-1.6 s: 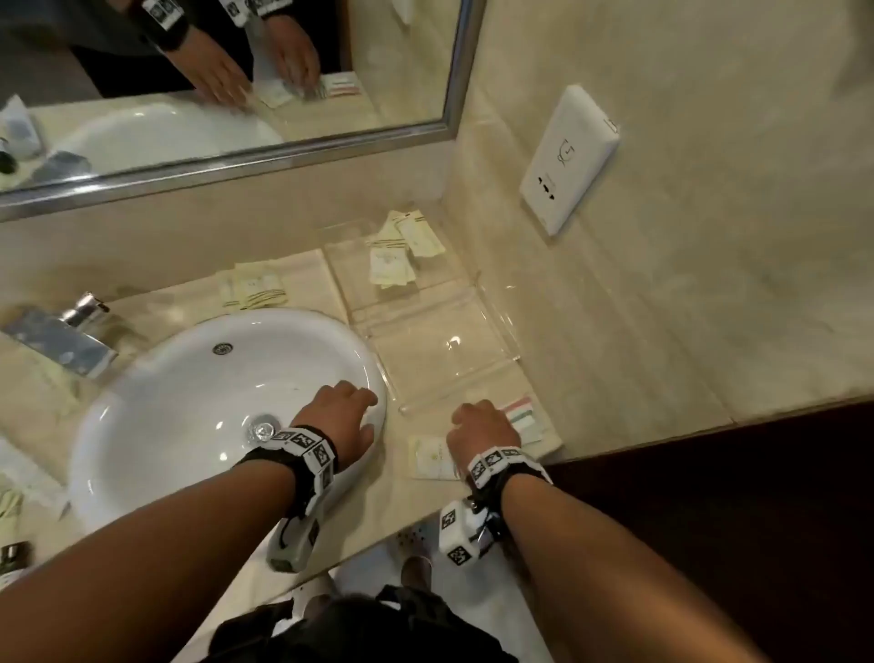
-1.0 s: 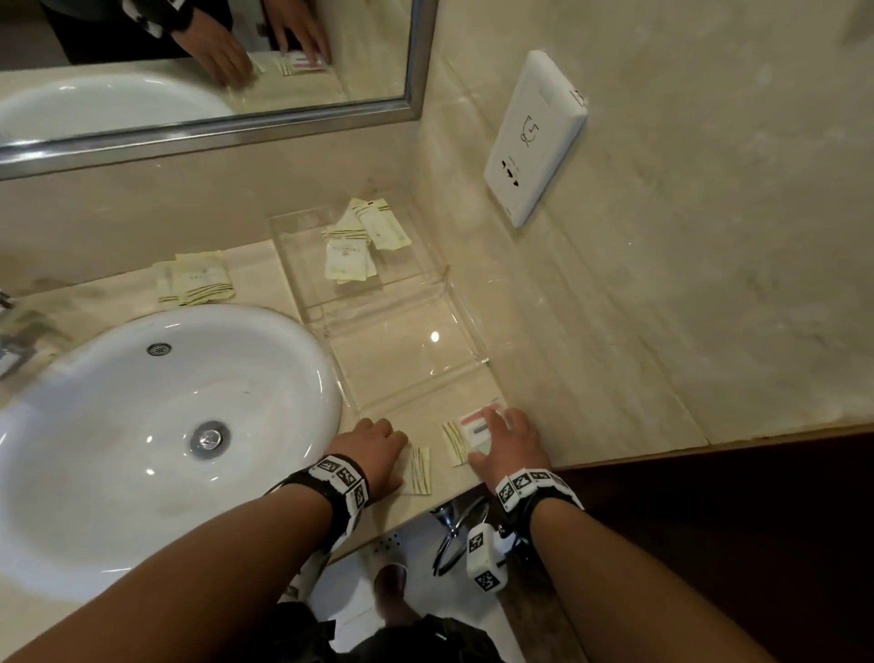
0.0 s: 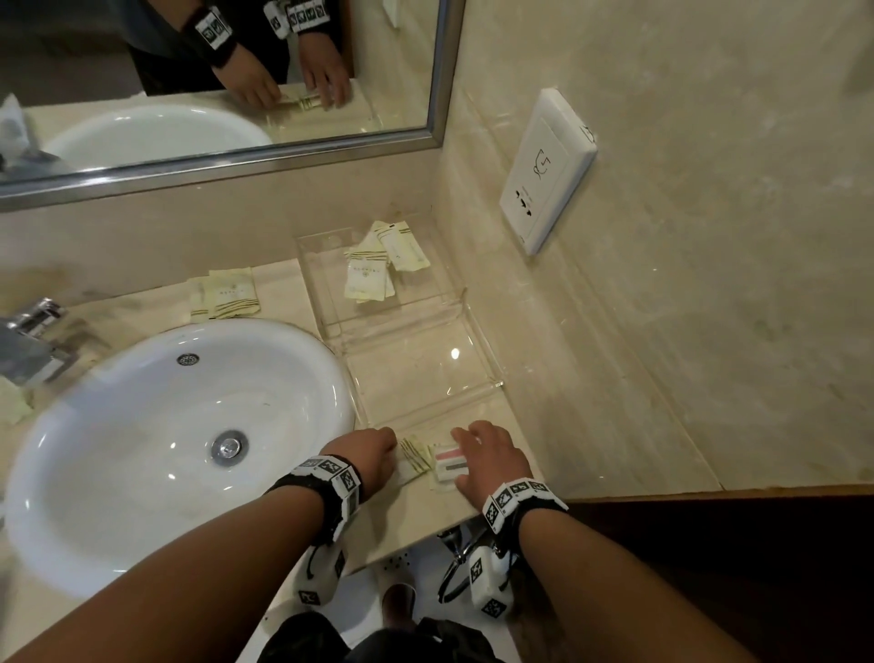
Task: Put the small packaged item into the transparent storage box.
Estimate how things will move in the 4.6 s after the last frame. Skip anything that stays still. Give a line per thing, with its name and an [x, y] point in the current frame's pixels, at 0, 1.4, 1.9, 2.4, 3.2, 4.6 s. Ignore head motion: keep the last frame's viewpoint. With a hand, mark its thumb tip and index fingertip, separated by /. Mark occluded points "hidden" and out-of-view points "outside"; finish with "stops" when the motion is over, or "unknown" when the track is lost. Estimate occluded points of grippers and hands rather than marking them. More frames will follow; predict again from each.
pink-striped white packet: [449, 462] [395, 398] [383, 374] [383, 379] [375, 353] [368, 355]
small pale yellow packet: [407, 462] [379, 411] [380, 392] [383, 395] hidden hidden
left hand: [391, 451]/[385, 454] [398, 394]/[377, 358] [359, 385]/[373, 348] [355, 393]/[358, 360] [372, 403]/[373, 382] [299, 356]/[309, 321]
right hand: [461, 476]/[455, 432] [400, 408]/[393, 393] [402, 387]/[404, 337] [403, 372]/[398, 343] [399, 350]/[392, 354] [370, 341]/[376, 316]

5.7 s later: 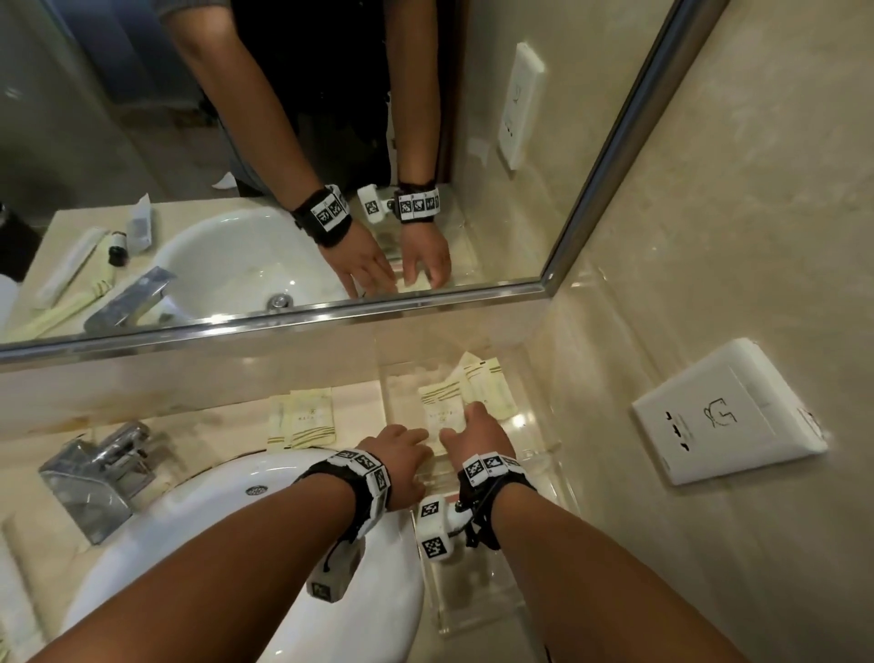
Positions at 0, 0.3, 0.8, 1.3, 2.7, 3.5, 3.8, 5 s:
stack of pale yellow sachets: [444, 409] [446, 413] [455, 482] [477, 480] [500, 509] [505, 500] [494, 506] [494, 506]
fanned bunch of yellow sachets: [486, 384] [486, 384] [486, 384] [486, 384] [486, 384] [486, 384] [486, 384] [466, 385]
left hand: [424, 485]/[430, 452] [409, 466]/[421, 432] [455, 516]/[450, 443] [460, 511]/[449, 462] [451, 565]/[449, 549] [452, 559]/[454, 534] [452, 481]/[457, 457] [443, 421]/[443, 412]
right hand: [445, 429]/[462, 419] [463, 426]/[462, 423] [465, 470]/[456, 461] [476, 482]/[484, 442] [525, 501]/[528, 491] [502, 520]/[507, 502] [498, 454]/[499, 437] [457, 398]/[474, 399]

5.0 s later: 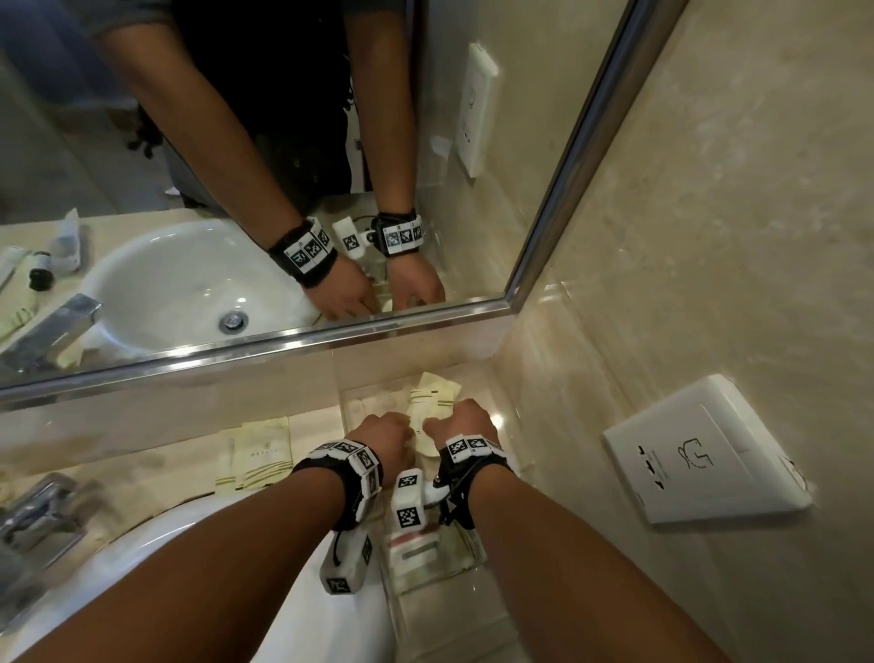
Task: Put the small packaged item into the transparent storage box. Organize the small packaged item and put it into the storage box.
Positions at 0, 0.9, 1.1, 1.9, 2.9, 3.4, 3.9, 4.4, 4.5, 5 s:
fanned bunch of yellow sachets: [433, 407] [419, 475] [417, 481] [430, 503] [486, 518] [488, 520] [487, 521] [495, 518] stops
left hand: [409, 450]/[410, 439] [407, 488]/[405, 449] [392, 481]/[403, 463] [427, 538]/[428, 474] [434, 578]/[443, 541] [452, 591]/[475, 558] [446, 592]/[462, 564] [392, 549]/[399, 513] [351, 542]/[359, 504] [204, 529]/[207, 485]
right hand: [423, 423]/[442, 421] [418, 488]/[413, 474] [407, 486]/[407, 462] [439, 494]/[439, 441] [528, 525]/[515, 498] [511, 542]/[512, 501] [486, 577]/[490, 516] [446, 539]/[448, 490] [409, 528]/[409, 479] [272, 513]/[273, 469]

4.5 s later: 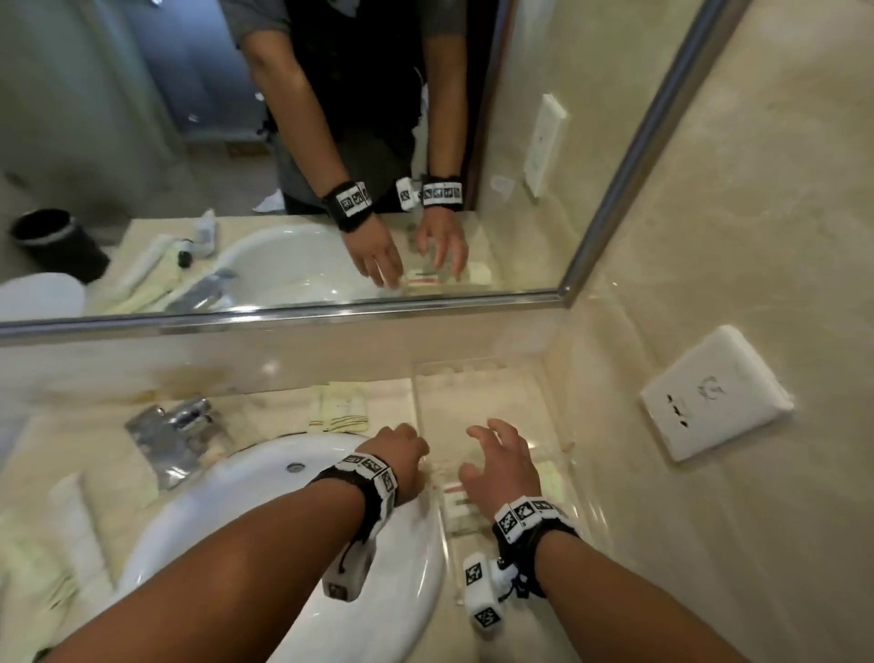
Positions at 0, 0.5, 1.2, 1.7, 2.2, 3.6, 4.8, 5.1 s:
pile of yellow striped packets: [339, 407] [339, 407] [336, 403] [330, 399] [311, 405] [399, 477] [480, 488] [486, 490]
left hand: [421, 470]/[426, 446] [306, 448]/[306, 419] [314, 416]/[302, 409] [308, 420]/[300, 415] [299, 429]/[292, 419] [391, 505]/[387, 449] [465, 555]/[480, 512] [463, 551]/[478, 510]
right hand: [467, 466]/[469, 430] [359, 442]/[359, 412] [334, 411]/[370, 397] [336, 408]/[344, 406] [322, 413]/[316, 410] [410, 479]/[394, 453] [497, 493]/[501, 465] [499, 513]/[495, 490]

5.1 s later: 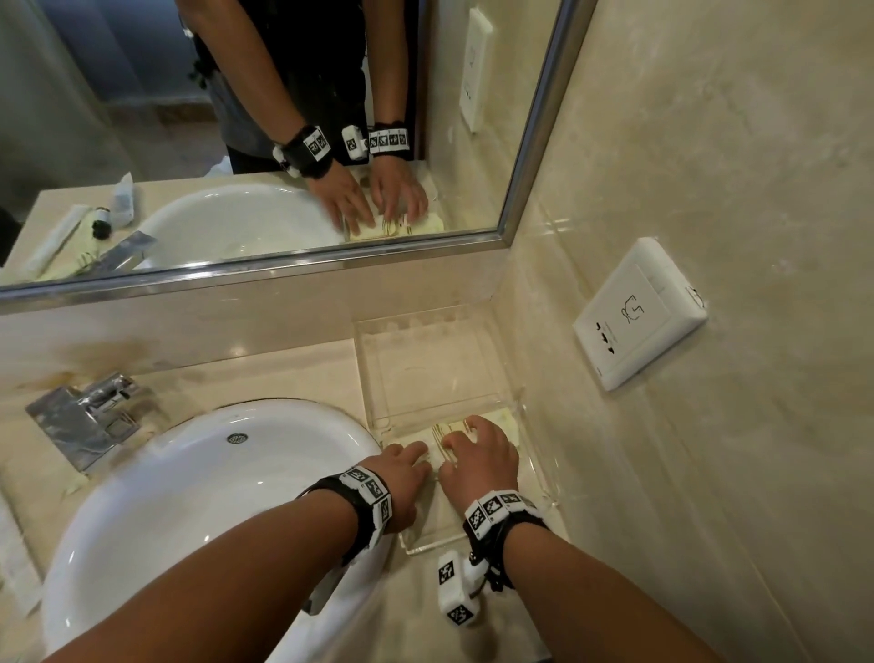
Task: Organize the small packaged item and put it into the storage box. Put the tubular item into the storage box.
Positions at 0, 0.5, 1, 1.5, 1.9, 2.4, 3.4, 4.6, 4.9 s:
left hand: [409, 504]/[427, 463] [399, 511]/[429, 450] [411, 503]/[439, 449] [438, 505]/[449, 449] [430, 514]/[439, 454] [442, 511]/[444, 447] outside outside outside
right hand: [447, 464]/[443, 442] [442, 495]/[443, 440] [437, 503]/[447, 437] [439, 494]/[454, 436] [431, 500]/[453, 439] [437, 492]/[450, 430] [104, 578]/[119, 519] [32, 623]/[23, 589] outside

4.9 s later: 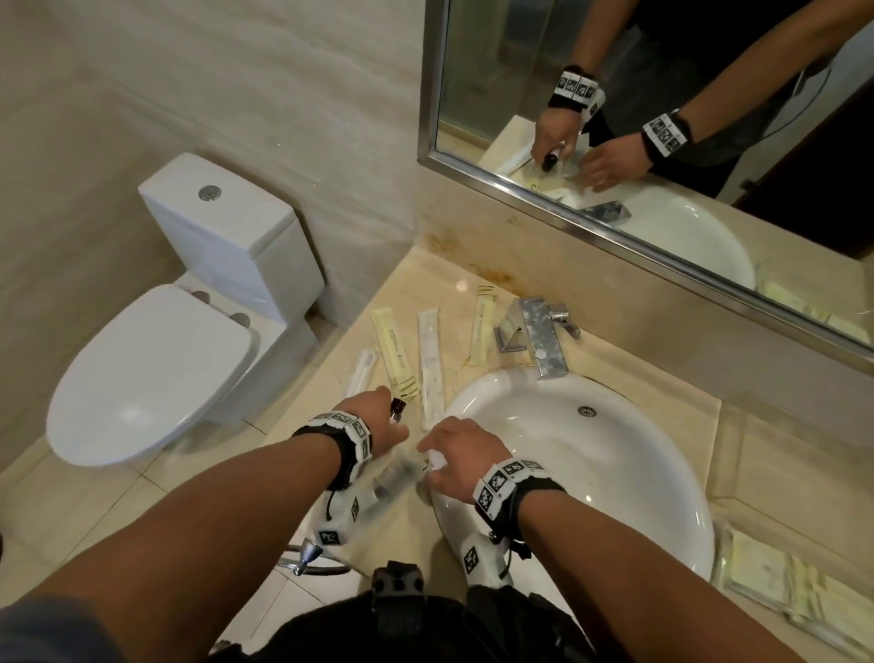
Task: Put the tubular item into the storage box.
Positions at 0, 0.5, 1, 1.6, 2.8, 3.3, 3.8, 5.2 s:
small black-capped bottle: [395, 411] [353, 397] [411, 372] [602, 459] [785, 640] [774, 623] hidden hidden
tube in white wrapper: [402, 474] [378, 497] [475, 421] [684, 547] outside outside outside outside
left hand: [402, 426]/[384, 411] [364, 396]/[341, 397] [423, 377]/[404, 370] [620, 475]/[597, 446] [769, 624]/[767, 607] [754, 608]/[759, 596] outside [854, 660]/[865, 634]
right hand: [433, 471]/[418, 446] [399, 486]/[397, 473] [485, 450]/[485, 455] [712, 550]/[695, 574] outside outside outside outside

